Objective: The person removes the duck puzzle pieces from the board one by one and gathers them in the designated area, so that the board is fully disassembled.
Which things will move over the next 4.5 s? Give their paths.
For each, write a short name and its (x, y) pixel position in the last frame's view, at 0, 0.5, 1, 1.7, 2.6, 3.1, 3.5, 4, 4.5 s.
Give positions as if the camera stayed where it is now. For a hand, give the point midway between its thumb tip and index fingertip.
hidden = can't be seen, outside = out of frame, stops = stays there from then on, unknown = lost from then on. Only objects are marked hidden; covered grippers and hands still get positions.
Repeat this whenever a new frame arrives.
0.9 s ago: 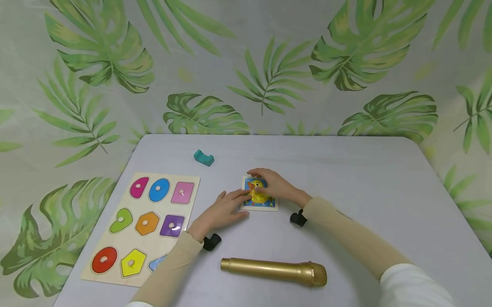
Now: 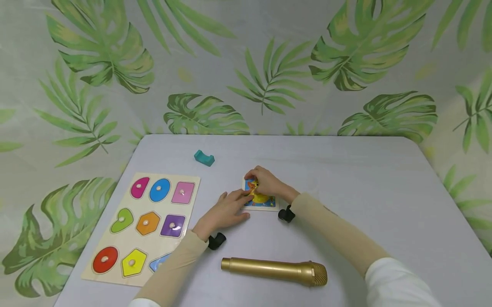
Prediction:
blue puzzle piece with orange duck beak: (250, 184) (250, 183) (251, 181) (288, 178) stops
right hand: (254, 185) (253, 183) (254, 178) (291, 173) (292, 176) (280, 176) (263, 184) (261, 185) (264, 182)

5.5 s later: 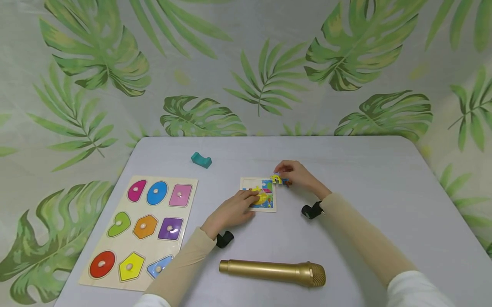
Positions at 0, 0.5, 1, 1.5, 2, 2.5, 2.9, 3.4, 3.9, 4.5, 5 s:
puzzle piece with duck head: (278, 180) (302, 181) stops
blue corner puzzle piece with green patch: (268, 184) (268, 184) (268, 184) (268, 184) (268, 184) (268, 185) (268, 185) (266, 182) (288, 179) (317, 181) (313, 181)
right hand: (280, 174) (305, 175) (302, 177) (302, 177) (280, 181) (270, 189) (270, 189) (269, 181) (290, 175) (319, 176) (316, 178)

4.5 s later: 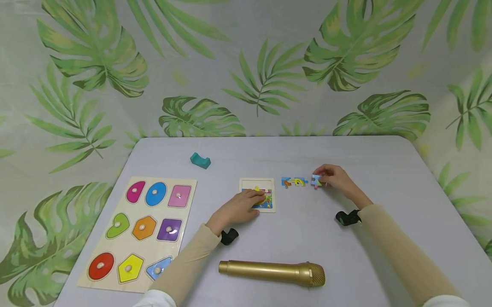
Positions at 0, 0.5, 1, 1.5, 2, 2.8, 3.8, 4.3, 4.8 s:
puzzle piece with duck tail and pink patch: (268, 194) (268, 194) (268, 194) (268, 194) (267, 193) (267, 193) (287, 192) (312, 192) (313, 194)
right hand: (318, 176) (315, 178) (316, 178) (288, 180) (271, 192) (270, 192) (290, 185) (315, 186) (317, 189)

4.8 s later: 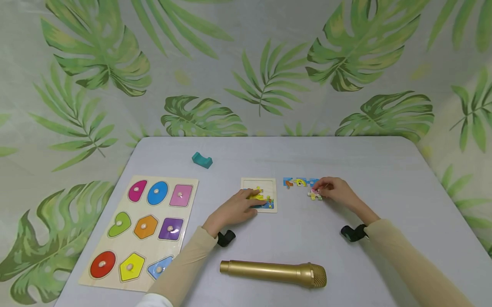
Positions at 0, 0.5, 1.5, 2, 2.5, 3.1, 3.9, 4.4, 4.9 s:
yellow duck body puzzle piece: (260, 194) (260, 194) (260, 194) (259, 194) (258, 193) (290, 190) (301, 193) stops
right hand: (319, 190) (318, 191) (265, 191) (262, 190) (262, 188) (293, 185) (305, 187) (306, 189) (299, 185)

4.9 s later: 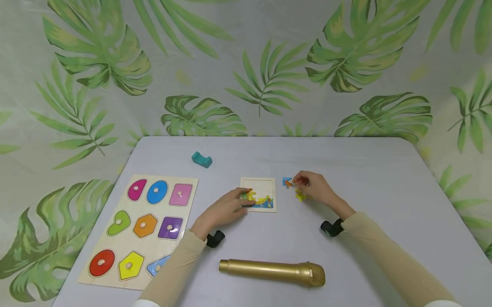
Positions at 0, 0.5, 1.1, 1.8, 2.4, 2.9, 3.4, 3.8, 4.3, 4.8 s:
blue puzzle piece with yellow duck chest: (249, 194) (249, 194) (248, 193) (248, 193) (263, 189) (287, 192) (286, 193) (287, 194) hidden hidden
right hand: (298, 185) (269, 188) (254, 191) (252, 189) (266, 184) (288, 187) (289, 190) (288, 191) (274, 195) (270, 198)

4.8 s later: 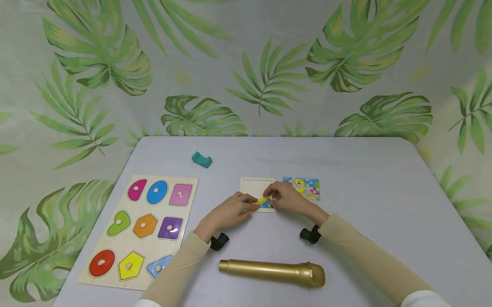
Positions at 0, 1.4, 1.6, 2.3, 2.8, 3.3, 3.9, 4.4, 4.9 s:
blue corner puzzle piece with water pattern: (268, 203) (296, 203) (306, 205) (317, 209) stops
right hand: (270, 199) (299, 196) (308, 198) (319, 203) (317, 200) (286, 197) (264, 199) stops

